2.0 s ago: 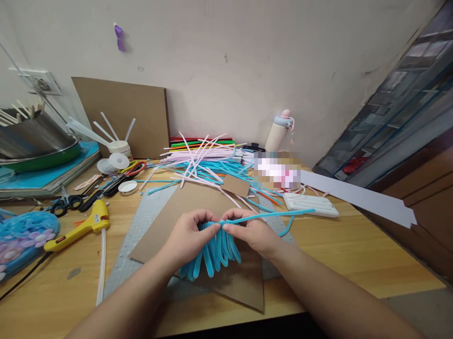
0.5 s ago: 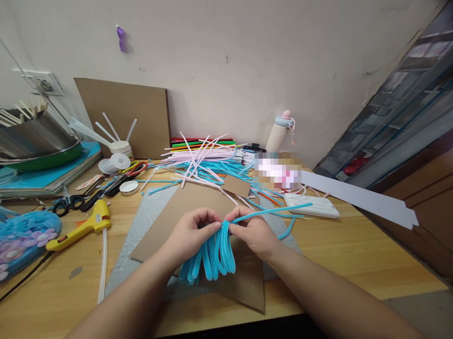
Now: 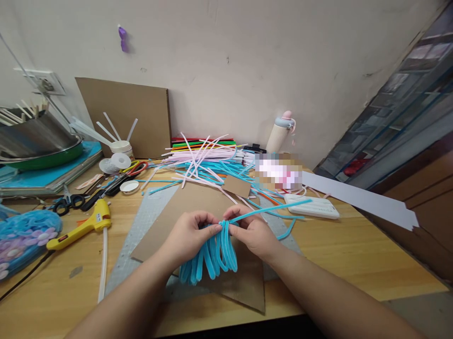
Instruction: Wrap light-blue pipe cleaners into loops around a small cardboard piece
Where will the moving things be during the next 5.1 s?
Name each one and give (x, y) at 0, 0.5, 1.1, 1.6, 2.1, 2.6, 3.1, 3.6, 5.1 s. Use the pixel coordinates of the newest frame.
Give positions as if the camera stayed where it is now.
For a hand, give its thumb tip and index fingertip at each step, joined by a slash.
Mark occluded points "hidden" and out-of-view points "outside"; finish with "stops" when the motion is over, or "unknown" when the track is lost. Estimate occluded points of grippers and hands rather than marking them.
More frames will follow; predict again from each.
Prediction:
left hand: (222, 226)/(220, 229) (223, 225)/(220, 229) (224, 225)/(220, 229) (223, 226)/(220, 229) (224, 228)/(225, 226) (223, 232)/(225, 231) (224, 230)/(223, 232) (220, 235)/(223, 238) (222, 228)/(218, 234)
right hand: (227, 227)/(226, 222) (228, 227)/(225, 223) (226, 229)/(227, 229) (230, 230)/(228, 229) (231, 229)/(230, 229) (230, 231)/(229, 231) (228, 231)/(228, 231) (226, 232)/(227, 232) (224, 232)/(223, 226)

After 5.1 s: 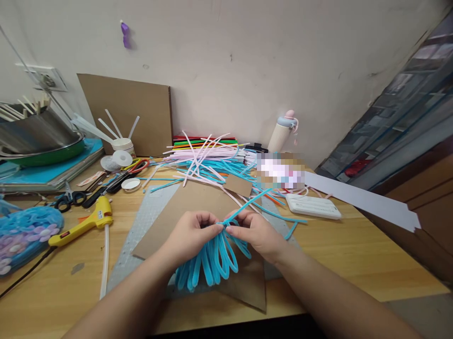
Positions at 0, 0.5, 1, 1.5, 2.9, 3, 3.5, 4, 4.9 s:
light-blue looped pipe cleaner bundle: (211, 256) (209, 262) (206, 267) (208, 260) (210, 260) (210, 260) (210, 252) (209, 255) (210, 256)
left hand: (224, 227)/(220, 233) (225, 232)/(222, 236) (224, 236)/(223, 240) (224, 231)/(219, 234) (225, 229)/(220, 229) (225, 229)/(220, 230) (224, 221)/(219, 222) stops
right hand: (226, 230)/(225, 224) (230, 234)/(227, 227) (227, 244)/(228, 233) (226, 234)/(227, 228) (224, 231)/(226, 231) (224, 232)/(226, 233) (230, 219)/(228, 220) (228, 224)/(229, 225) (228, 224)/(225, 224)

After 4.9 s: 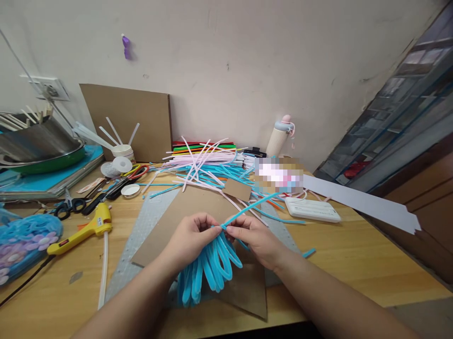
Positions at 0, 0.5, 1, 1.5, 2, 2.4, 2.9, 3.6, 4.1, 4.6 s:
light-blue looped pipe cleaner bundle: (210, 263) (209, 262) (209, 258) (208, 264) (206, 267) (201, 276) (197, 277) (201, 296) (202, 296) (197, 287)
left hand: (223, 228)/(219, 231) (223, 229)/(219, 232) (221, 228)/(223, 226) (224, 230)/(222, 233) (225, 235)/(222, 238) (224, 245)/(222, 249) (222, 243)/(219, 245) (223, 261)/(228, 263) (223, 264)/(229, 268) (218, 255)/(224, 256)
right hand: (227, 230)/(224, 230) (227, 233)/(226, 233) (226, 230)/(223, 231) (224, 234)/(226, 236) (226, 237)/(227, 236) (230, 244)/(224, 245) (236, 238)/(231, 226) (228, 260)/(231, 262) (231, 265)/(230, 263) (229, 249)/(229, 255)

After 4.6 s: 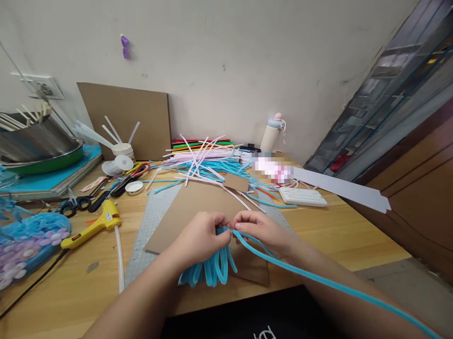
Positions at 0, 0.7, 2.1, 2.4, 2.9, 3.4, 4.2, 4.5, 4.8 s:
light-blue looped pipe cleaner bundle: (212, 260) (209, 240) (207, 217) (208, 215) (210, 214) (213, 221) (209, 214) stops
left hand: (227, 234)/(231, 235) (219, 212)/(218, 214) (211, 192)/(206, 199) (209, 192)/(207, 197) (209, 193)/(207, 197) (216, 200)/(214, 202) (208, 192)/(206, 198) stops
right hand: (236, 227)/(236, 233) (235, 221)/(226, 210) (226, 218)/(224, 220) (226, 208)/(228, 215) (221, 215)/(222, 211) (223, 216)/(227, 223) (226, 211)/(228, 218) stops

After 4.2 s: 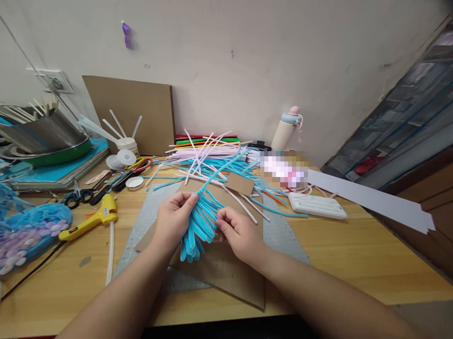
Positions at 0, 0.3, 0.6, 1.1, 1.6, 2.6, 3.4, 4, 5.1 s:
light-blue looped pipe cleaner bundle: (200, 221) (201, 221) (201, 221) (200, 219) (201, 222) (202, 225) (210, 235) (211, 236) (200, 230)
left hand: (200, 197)/(199, 202) (200, 197)/(199, 201) (200, 196)/(199, 201) (198, 195)/(197, 199) (201, 196)/(199, 200) (204, 198)/(203, 203) (218, 216)/(217, 212) (218, 217)/(218, 215) (209, 205)/(206, 209)
right hand: (219, 220)/(221, 227) (218, 220)/(221, 226) (219, 222)/(220, 229) (220, 224)/(224, 219) (219, 222)/(219, 222) (222, 220)/(217, 206) (226, 210)/(224, 206) (224, 211)/(224, 212) (214, 222)/(207, 229)

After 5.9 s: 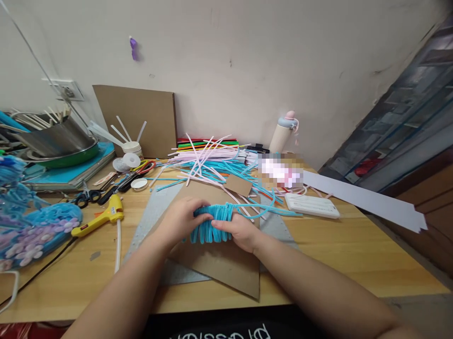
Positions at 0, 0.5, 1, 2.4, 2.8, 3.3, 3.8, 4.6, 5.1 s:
light-blue looped pipe cleaner bundle: (212, 222) (215, 211) (212, 210) (213, 225) (211, 230) (215, 220) (212, 226) (215, 212) (215, 217)
left hand: (212, 216)/(212, 210) (209, 214)/(210, 212) (210, 206)/(212, 206) (199, 212)/(208, 199) (200, 216)/(205, 213) (209, 206)/(208, 207) (214, 212)/(211, 214) (217, 217)/(217, 211) (215, 216)/(215, 218)
right hand: (213, 224)/(207, 215) (220, 212)/(214, 204) (220, 207)/(216, 201) (228, 199)/(226, 200) (228, 198)/(222, 200) (228, 199)/(223, 193) (224, 212)/(216, 206) (230, 216)/(226, 211) (226, 219)/(220, 214)

